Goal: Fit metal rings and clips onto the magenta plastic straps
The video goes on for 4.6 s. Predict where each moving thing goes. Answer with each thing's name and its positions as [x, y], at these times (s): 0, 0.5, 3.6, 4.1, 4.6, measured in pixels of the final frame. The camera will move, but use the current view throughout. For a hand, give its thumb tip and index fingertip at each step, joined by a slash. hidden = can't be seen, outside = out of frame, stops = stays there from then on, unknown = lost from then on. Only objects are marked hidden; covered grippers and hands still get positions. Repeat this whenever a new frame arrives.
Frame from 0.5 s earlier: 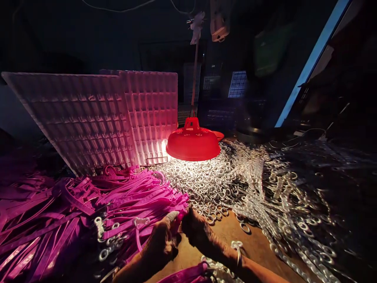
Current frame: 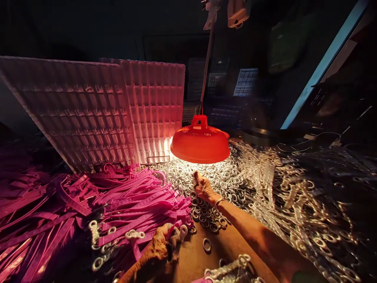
magenta plastic strap with metal clip: [138, 253] [136, 252] [142, 255] [145, 268] outside
left hand: [185, 234]/[177, 239] [180, 229]/[180, 235] [179, 222]/[175, 231] unknown
right hand: [194, 184]/[192, 183] [193, 179]/[192, 175] unknown

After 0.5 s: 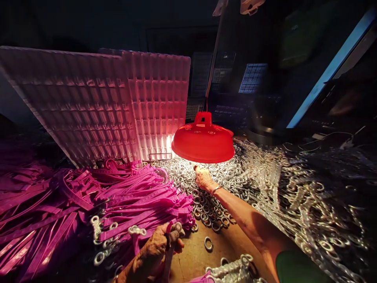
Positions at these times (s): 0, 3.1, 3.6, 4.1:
magenta plastic strap with metal clip: [137, 248] [142, 253] [146, 267] outside

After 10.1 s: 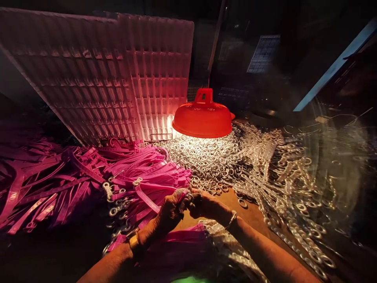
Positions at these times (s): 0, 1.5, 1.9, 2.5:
magenta plastic strap with metal clip: [151, 204] [147, 201] [147, 201] [144, 198]
left hand: [188, 197]/[192, 200] [178, 186]/[174, 193] [181, 185]/[173, 196] [185, 197]/[181, 206]

